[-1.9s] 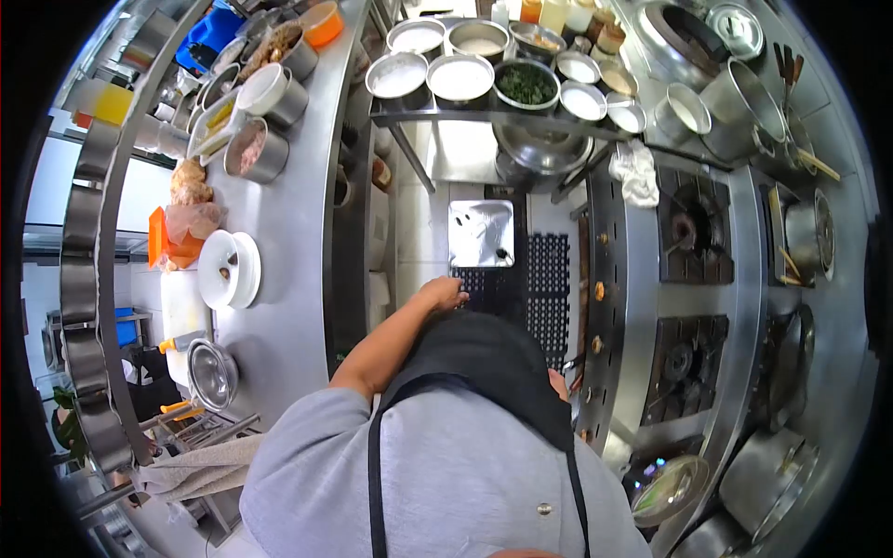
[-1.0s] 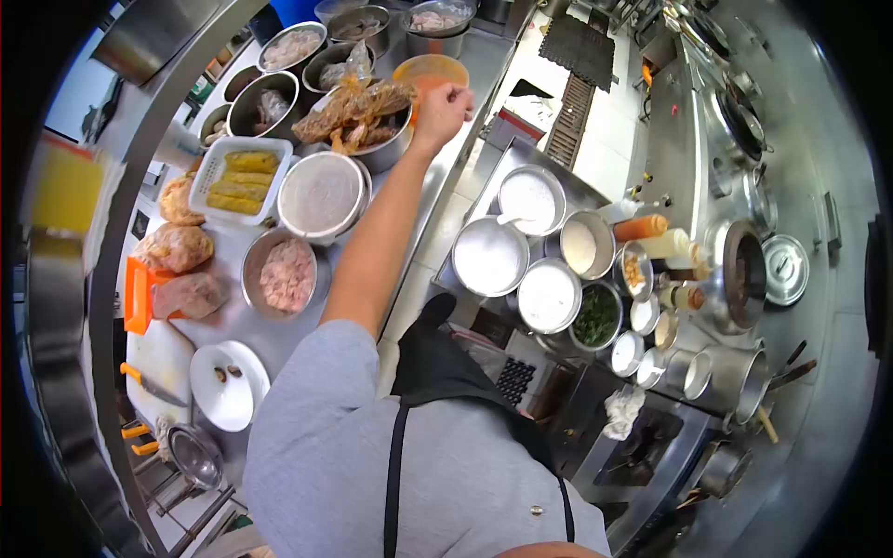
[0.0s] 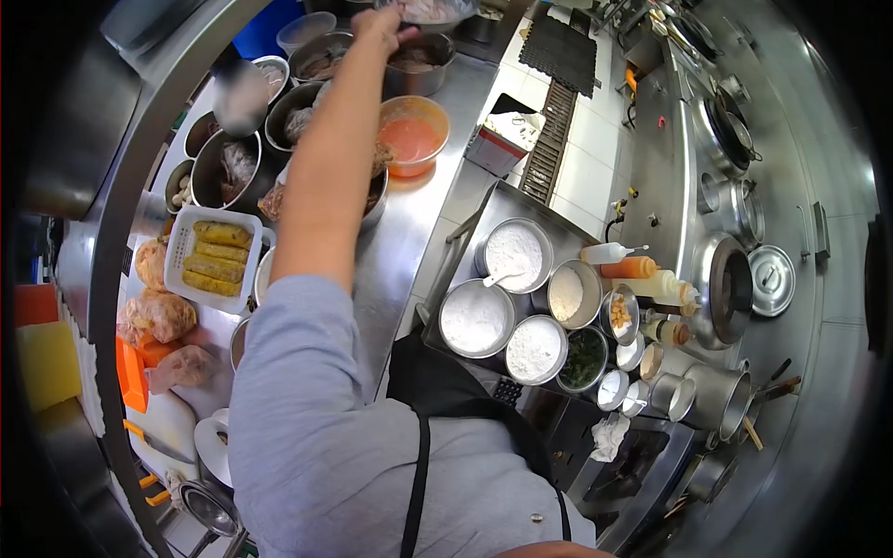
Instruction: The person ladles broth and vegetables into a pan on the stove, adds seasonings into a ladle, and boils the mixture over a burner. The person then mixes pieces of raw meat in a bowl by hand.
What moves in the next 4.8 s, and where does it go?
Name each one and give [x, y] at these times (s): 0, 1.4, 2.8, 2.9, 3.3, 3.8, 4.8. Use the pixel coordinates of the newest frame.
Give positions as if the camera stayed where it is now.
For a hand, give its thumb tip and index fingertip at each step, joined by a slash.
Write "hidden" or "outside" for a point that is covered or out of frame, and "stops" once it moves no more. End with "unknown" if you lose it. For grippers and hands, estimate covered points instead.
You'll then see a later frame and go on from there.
shallow steel bowl of raw meat: [430, 11] [411, 62] [424, 2] [422, 3] [417, 43] [429, 23] [328, 54]
deep steel bowl of raw chicken pieces: [419, 64] [419, 64] [419, 64] [419, 64] [419, 64] [419, 64] [469, 51]
left hand: [405, 8]/[393, 7] [588, 212]/[581, 188] [399, 1]/[394, 3] [396, 5]/[392, 7] [432, 53]/[418, 44] [410, 21]/[405, 26] [434, 59]/[431, 61]
right hand: [504, 428]/[507, 424] [514, 435]/[515, 432] [507, 446]/[509, 441] [510, 448]/[511, 443] [512, 437]/[513, 432] [513, 451]/[513, 443] [572, 368]/[572, 353]

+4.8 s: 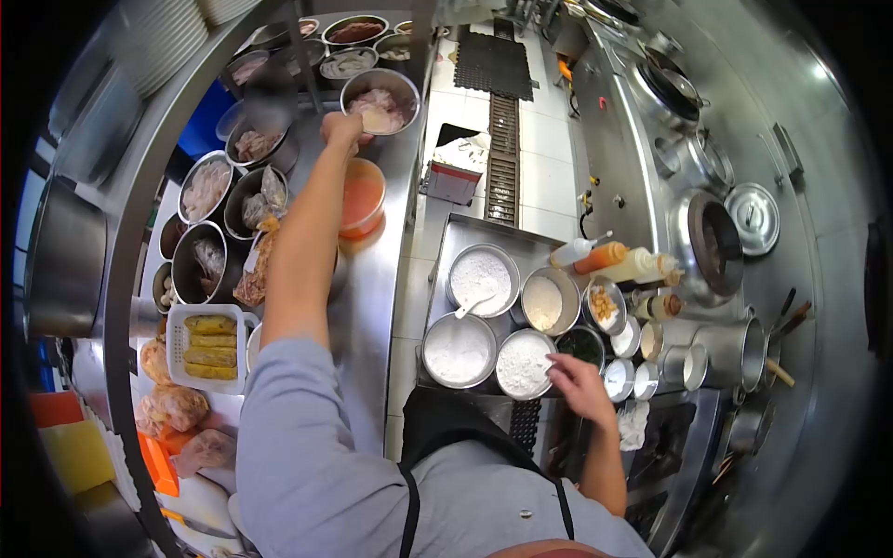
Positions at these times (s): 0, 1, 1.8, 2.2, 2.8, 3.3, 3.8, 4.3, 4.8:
deep steel bowl of raw chicken pieces: [380, 103] [449, 535] [261, 544] [227, 453] [223, 437] stops
left hand: [354, 119]/[353, 121] [430, 548]/[433, 555] [265, 552]/[268, 554] [231, 473]/[215, 458] [432, 551]/[430, 544] [487, 551]/[490, 544] outside/[522, 556] [515, 542]/[512, 539] outside
right hand: [554, 375]/[552, 360] [470, 542]/[452, 540] [451, 536]/[442, 529] [482, 537]/[480, 527] [489, 553]/[490, 544] outside outside outside outside

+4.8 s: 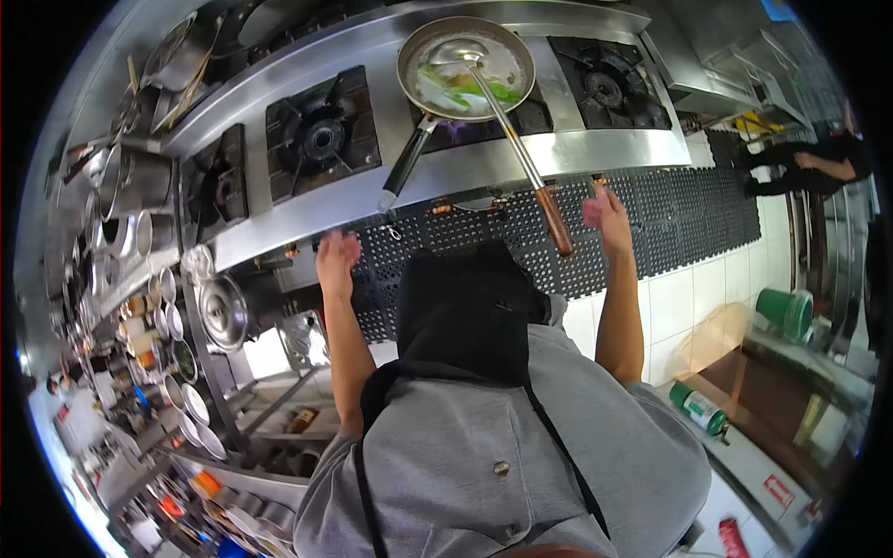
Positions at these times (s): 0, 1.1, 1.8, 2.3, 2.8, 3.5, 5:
long steel ladle with wooden handle: [511, 135] [547, 153] [558, 130] [553, 130] [510, 123] [524, 143] [512, 133]
left hand: [337, 233]/[343, 233] [401, 290]/[406, 298] [422, 323]/[421, 324] [420, 343]/[419, 341] [425, 361]/[434, 368] [421, 338]/[421, 341] [427, 271]/[427, 273]
right hand: [598, 190]/[592, 189] [562, 191]/[554, 185] [579, 179]/[572, 175] [558, 170]/[558, 137] [533, 176]/[533, 142] [536, 187]/[545, 161] [559, 279]/[558, 281]

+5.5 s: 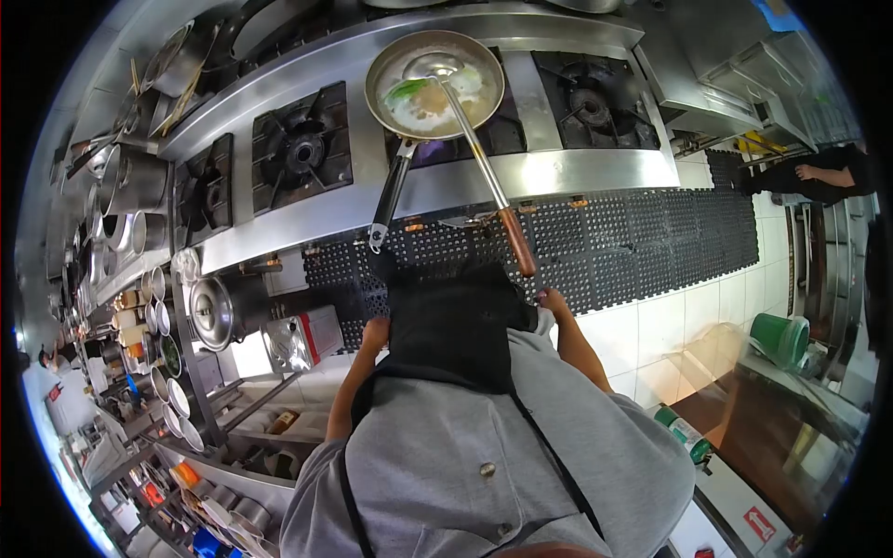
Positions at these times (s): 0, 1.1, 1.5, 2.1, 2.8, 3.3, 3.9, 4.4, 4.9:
left hand: [389, 326]/[386, 327] [389, 325]/[387, 324] [391, 320]/[384, 321] [390, 312]/[387, 314] [389, 317]/[387, 317] [386, 322]/[388, 320] [389, 315]/[386, 316] [389, 290]/[389, 298] [405, 226]/[421, 226]
right hand: [538, 297]/[539, 296] [531, 292]/[529, 295] [525, 294]/[528, 293] [526, 294]/[529, 290] [523, 295]/[529, 292] [523, 291]/[526, 292] [521, 296]/[525, 293] [530, 294]/[533, 292] [578, 306]/[581, 303]

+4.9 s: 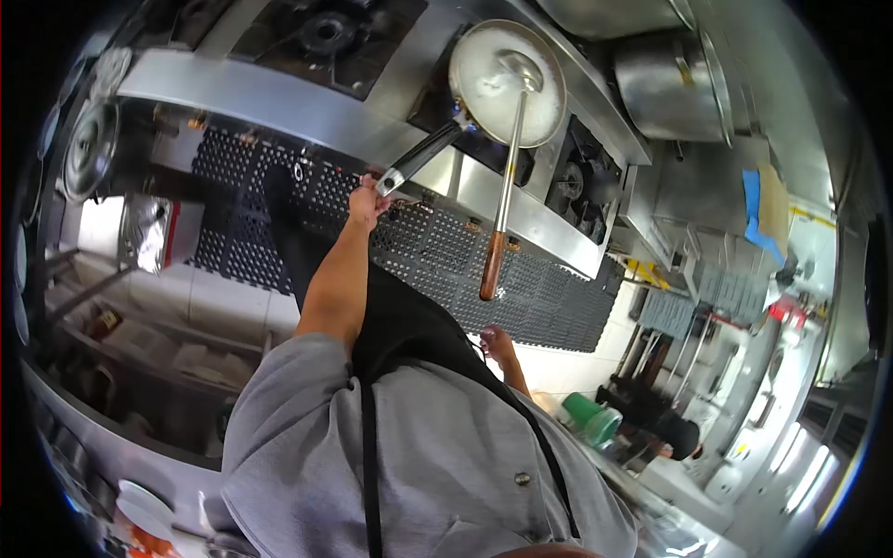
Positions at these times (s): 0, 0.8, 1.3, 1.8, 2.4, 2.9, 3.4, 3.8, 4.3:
long steel ladle with wooden handle: [509, 170] [509, 170] [509, 170] [513, 177] [512, 184] [530, 183] [534, 185] [553, 204] [554, 213]
frying pan with black handle: [507, 84] [507, 84] [507, 84] [510, 91] [515, 103] [512, 100] [510, 98] stops
left hand: [366, 175]/[381, 184] [371, 179]/[377, 184] [390, 166]/[397, 178] [429, 193]/[430, 185] [436, 194]/[431, 179] [428, 186]/[423, 173] [441, 197]/[431, 183] [436, 160]/[427, 175] [306, 269]/[298, 274]
right hand: [481, 334]/[481, 331] [477, 327]/[482, 318] [485, 298]/[479, 299] [498, 252]/[504, 235] [500, 251]/[511, 231] [532, 247]/[538, 226] [528, 246]/[542, 233] [539, 257]/[563, 242] [430, 286]/[427, 285]

